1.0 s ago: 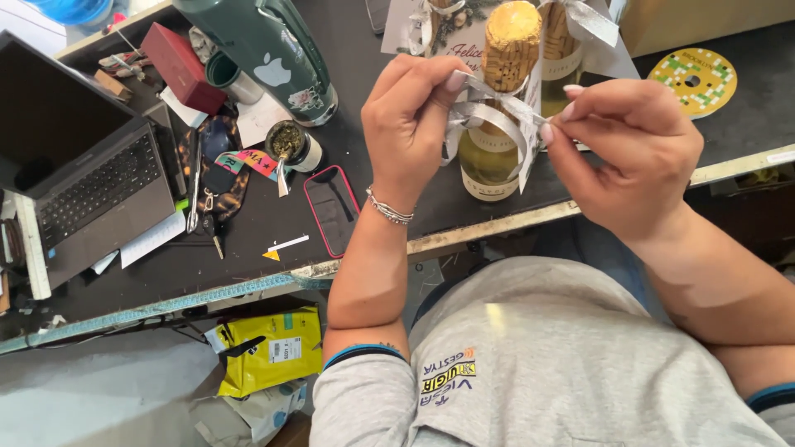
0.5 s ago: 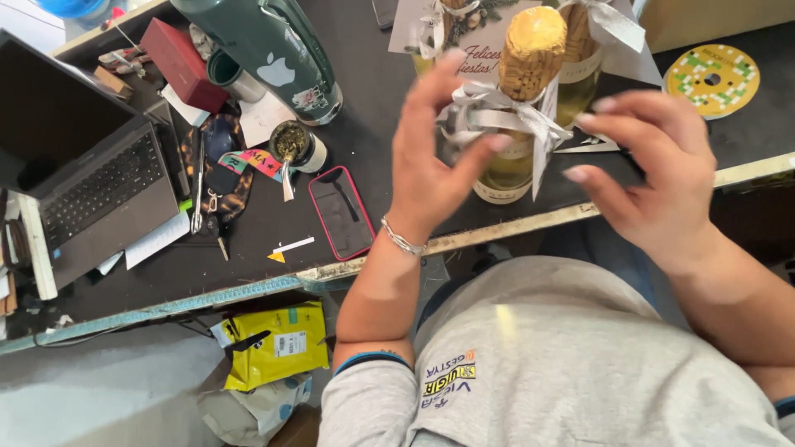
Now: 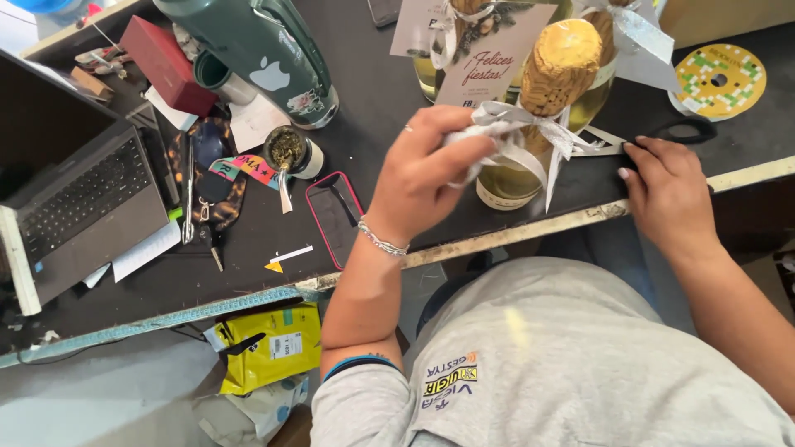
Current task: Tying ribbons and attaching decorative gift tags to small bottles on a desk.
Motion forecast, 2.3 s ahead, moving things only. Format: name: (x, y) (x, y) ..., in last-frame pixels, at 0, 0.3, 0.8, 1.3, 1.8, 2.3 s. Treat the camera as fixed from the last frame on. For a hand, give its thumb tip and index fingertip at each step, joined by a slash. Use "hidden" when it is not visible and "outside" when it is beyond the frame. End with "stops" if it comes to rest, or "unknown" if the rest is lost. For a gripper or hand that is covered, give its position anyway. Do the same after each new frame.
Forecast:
silver ribbon: (507, 128) (499, 125) (490, 126) (478, 140) (474, 158) (469, 162)
black-handled scissors: (643, 139) (625, 149) (638, 183) (702, 280) (514, 256) (496, 239)
left hand: (459, 149)/(490, 142) (494, 166)/(483, 156) (475, 144)/(482, 122) (463, 163)/(464, 130) (482, 176)/(460, 153) (479, 177)/(457, 158)
right hand: (625, 170)/(630, 146) (652, 169)/(647, 141) (677, 218)/(665, 164) (726, 340)/(708, 261) (562, 256)/(567, 200) (552, 247)/(555, 199)

